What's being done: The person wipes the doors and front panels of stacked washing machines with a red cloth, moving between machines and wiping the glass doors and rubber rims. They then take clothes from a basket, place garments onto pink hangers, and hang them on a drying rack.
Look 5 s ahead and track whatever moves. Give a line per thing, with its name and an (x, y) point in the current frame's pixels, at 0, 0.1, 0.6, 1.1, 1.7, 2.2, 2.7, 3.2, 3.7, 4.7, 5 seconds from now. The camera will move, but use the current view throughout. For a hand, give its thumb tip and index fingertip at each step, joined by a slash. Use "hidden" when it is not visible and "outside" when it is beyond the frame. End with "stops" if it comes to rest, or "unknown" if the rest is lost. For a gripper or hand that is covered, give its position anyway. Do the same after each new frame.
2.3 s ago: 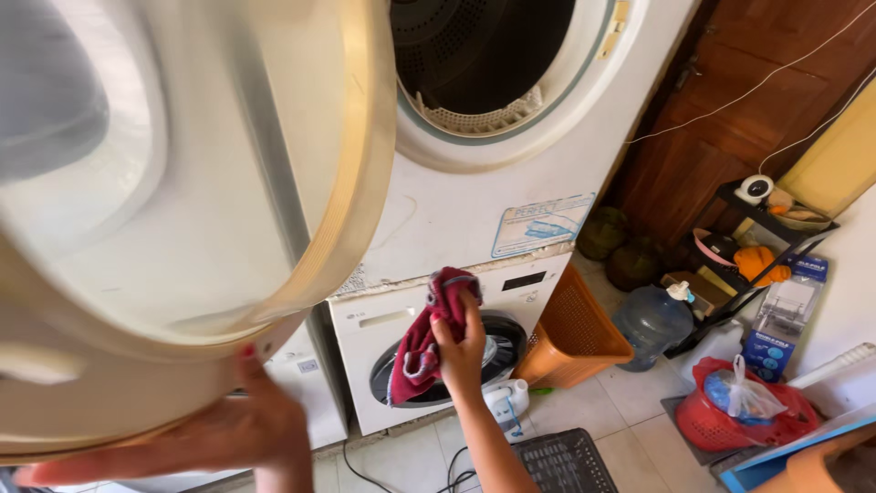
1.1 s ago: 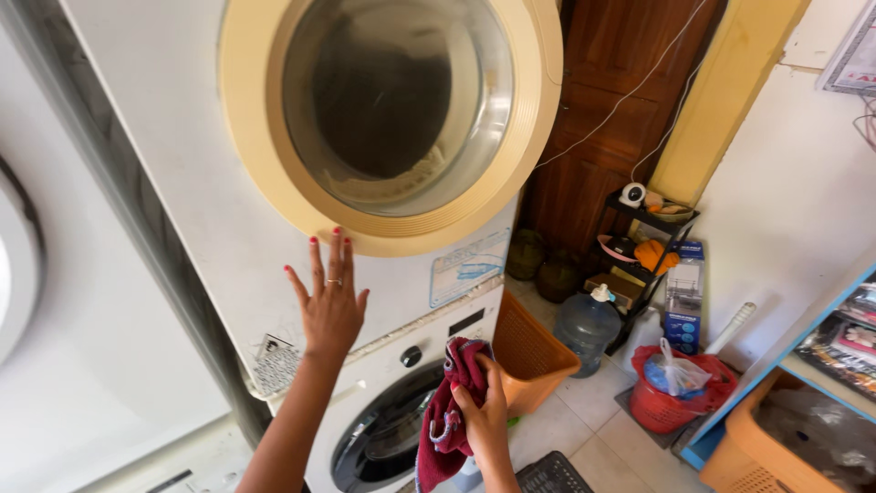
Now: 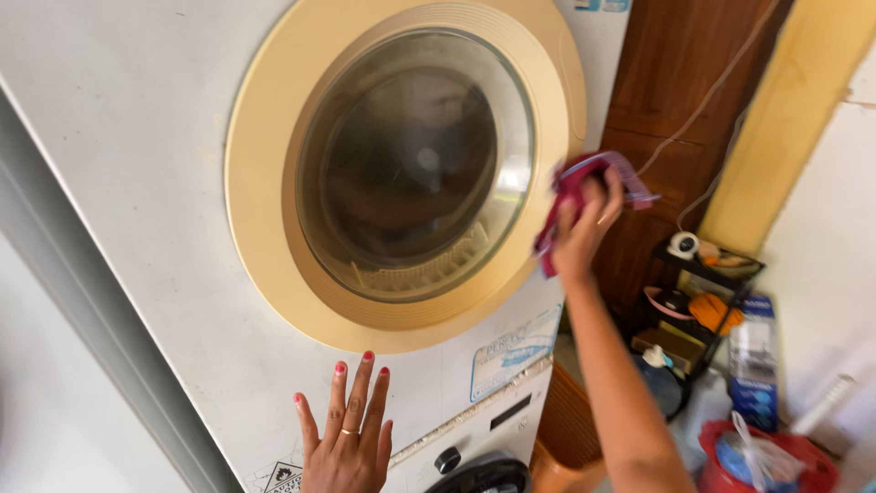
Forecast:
dark red cloth: (586, 199) (594, 141) (258, 103) (566, 243) (445, 319) (550, 142) (299, 261) (315, 114) (434, 247) (420, 136) (415, 274)
left hand: (386, 423)/(382, 373) (387, 405)/(381, 357) (422, 359)/(412, 313) (428, 357)/(405, 308) (427, 322)/(411, 290) (370, 365)/(336, 313) (337, 354)/(290, 308) (303, 417)/(255, 371) (355, 362)/(307, 321) (385, 359)/(285, 330) (383, 364)/(287, 329)
right hand: (565, 194)/(588, 172) (584, 130)/(611, 103) (281, 154)/(244, 122) (523, 227)/(559, 204) (450, 368)/(464, 288) (543, 157)/(531, 137) (317, 287)/(313, 240) (301, 146)/(349, 103) (466, 250)/(441, 227) (396, 168)/(418, 123) (397, 295)/(386, 279)

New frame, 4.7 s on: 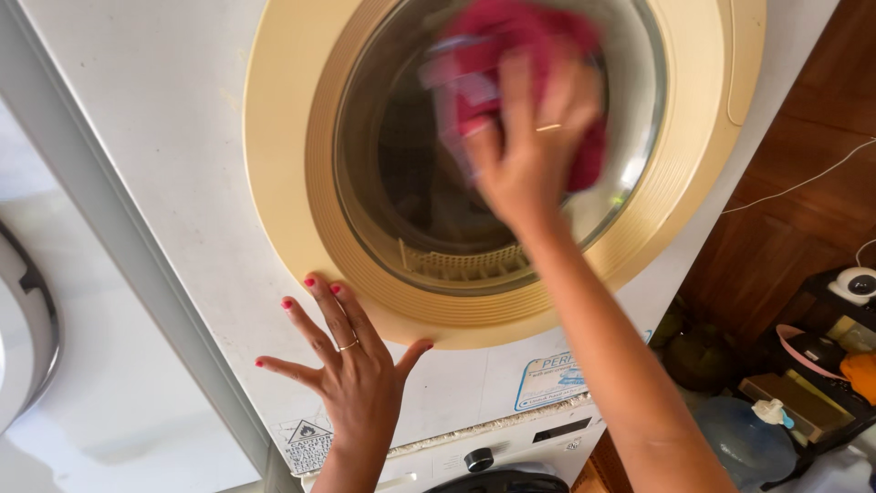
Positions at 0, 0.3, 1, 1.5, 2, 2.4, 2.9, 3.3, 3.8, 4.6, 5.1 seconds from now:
dark red cloth: (517, 85) (483, 253) (490, 199) (421, 184) (582, 182) (604, 192) (382, 212) (695, 28) (407, 262) (375, 407) (477, 384)
left hand: (433, 337)/(334, 286) (430, 342)/(336, 285) (425, 339)/(338, 285) (426, 342)/(337, 289) (425, 341)/(330, 291) (422, 340)/(327, 292) (394, 362)/(333, 307) (401, 379)/(377, 330) (367, 382)/(350, 332) (277, 476)/(253, 424) (329, 487)/(315, 436)
right hand: (482, 124)/(517, 68) (458, 271)/(450, 252) (487, 201)/(477, 176) (400, 216)/(391, 194) (576, 168)/(585, 160) (589, 181)/(590, 164) (356, 254)/(352, 208) (624, 50)/(624, 32) (403, 295)/(418, 241) (342, 418)/(341, 413) (467, 394)/(507, 370)

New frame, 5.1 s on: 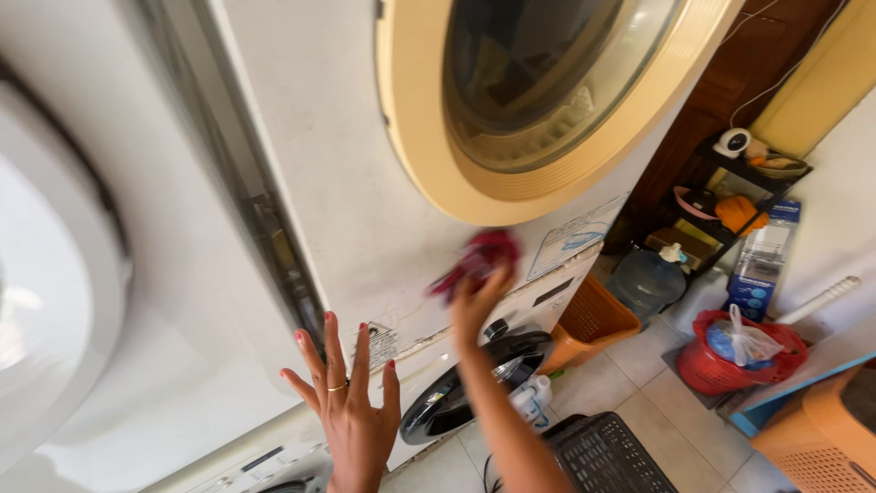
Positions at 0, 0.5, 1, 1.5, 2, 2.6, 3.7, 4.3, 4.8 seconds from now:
dark red cloth: (479, 264) (581, 231) (578, 221) outside (504, 286) (489, 292) (433, 303) (404, 297) (335, 246)
left hand: (388, 365)/(367, 326) (456, 331)/(441, 299) (498, 289)/(502, 261) (469, 278)/(467, 249) (495, 284)/(493, 249) (496, 310)/(501, 282) (472, 328)/(460, 303) (479, 348)/(439, 310) (359, 259)/(353, 231)
right hand: (471, 275)/(504, 247) (567, 238)/(592, 218) (565, 232)/(574, 212) outside (493, 307)/(486, 288) (473, 314)/(470, 299) (440, 329)/(433, 310) (452, 316)/(449, 282) (482, 289)/(492, 255)

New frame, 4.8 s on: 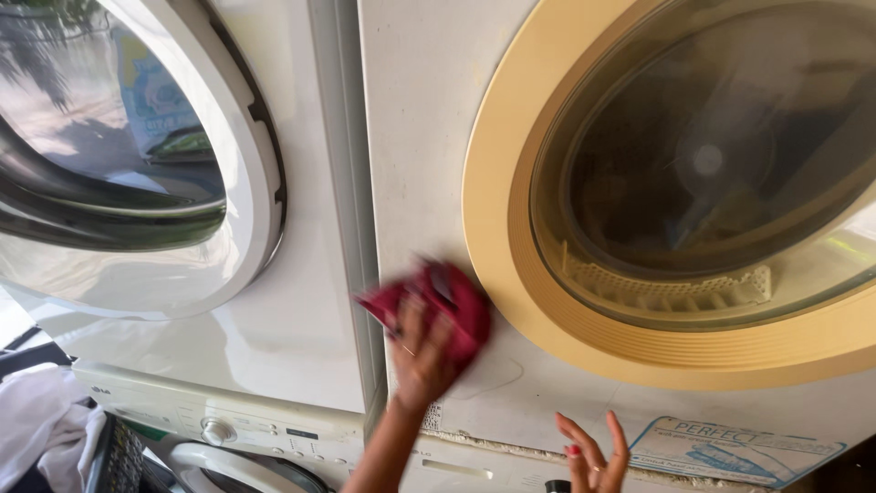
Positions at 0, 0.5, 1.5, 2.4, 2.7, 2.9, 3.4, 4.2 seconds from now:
dark red cloth: (433, 310) (443, 32) (441, 326) (467, 422) (398, 347) (517, 386) (492, 366) (576, 427)
left hand: (449, 332)/(452, 304) (438, 42)/outside (474, 338)/(472, 316) (493, 436)/(495, 413) (441, 357)/(406, 341) (540, 412)/(550, 387) (526, 386)/(518, 364) (563, 443)/(584, 424)
right hand: (575, 442)/(609, 413) (555, 442)/(582, 408) (583, 460)/(593, 432) (545, 470)/(542, 445) (560, 465)/(558, 443) (568, 468)/(566, 445) (607, 472)/(604, 453) (550, 443)/(554, 430)

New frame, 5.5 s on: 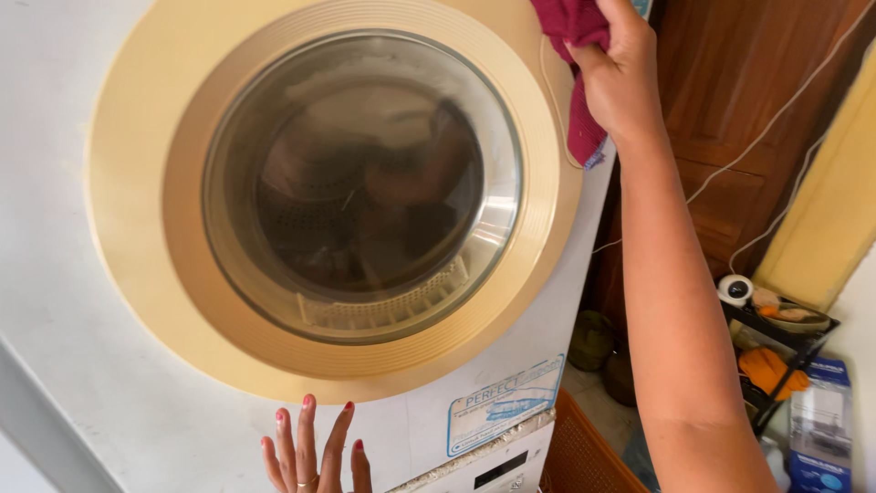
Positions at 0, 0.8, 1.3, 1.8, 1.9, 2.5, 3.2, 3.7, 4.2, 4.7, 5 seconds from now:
dark red cloth: (578, 58) (104, 294) (67, 291) (487, 51) (501, 71) (560, 90) (236, 244) (479, 256) (316, 279) (533, 150) (349, 270)
left hand: (352, 444)/(346, 413) (288, 468)/(272, 435) outside/(171, 482) (269, 483)/(244, 444) (266, 479)/(243, 441) (313, 450)/(291, 414) (310, 458)/(270, 421) (324, 422)/(285, 376) (346, 416)/(294, 369) stops
right hand: (571, 43)/outside (73, 344)/(26, 342) (95, 363)/(58, 364) outside (440, 4)/outside (524, 109)/(555, 52) (225, 274)/(229, 213) (473, 296)/(442, 270) (324, 314)/(273, 292) (488, 185)/(479, 117) (354, 313)/(309, 259)

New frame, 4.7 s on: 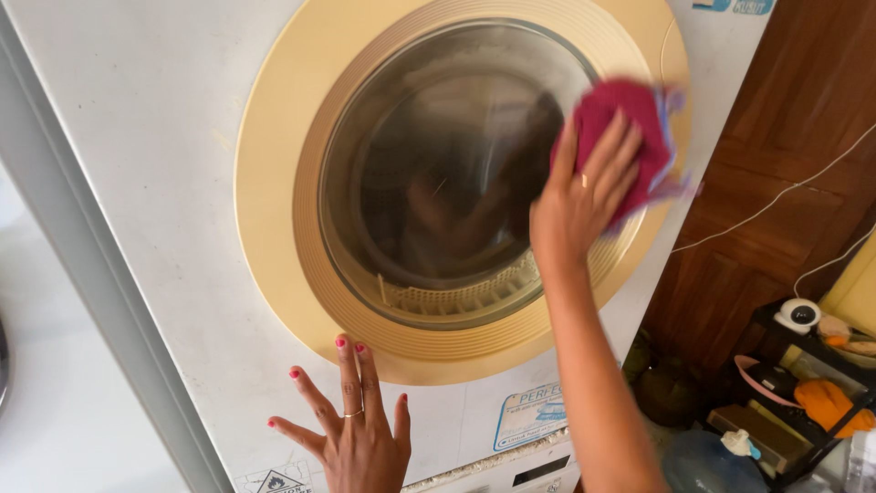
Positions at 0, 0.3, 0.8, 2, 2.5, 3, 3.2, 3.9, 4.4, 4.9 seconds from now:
dark red cloth: (619, 151) (420, 258) (554, 270) outside (611, 364) (550, 399) (485, 401) outside outside outside
left hand: (401, 397)/(358, 349) (397, 398)/(354, 352) (391, 398)/(351, 347) outside/(280, 482) outside/(383, 445) outside/(347, 490) outside outside outside outside
right hand: (564, 184)/(567, 114) (419, 301)/(386, 244) (505, 286)/(516, 221) outside (583, 379)/(614, 357) (527, 408)/(577, 394) (465, 421)/(496, 391) outside outside outside

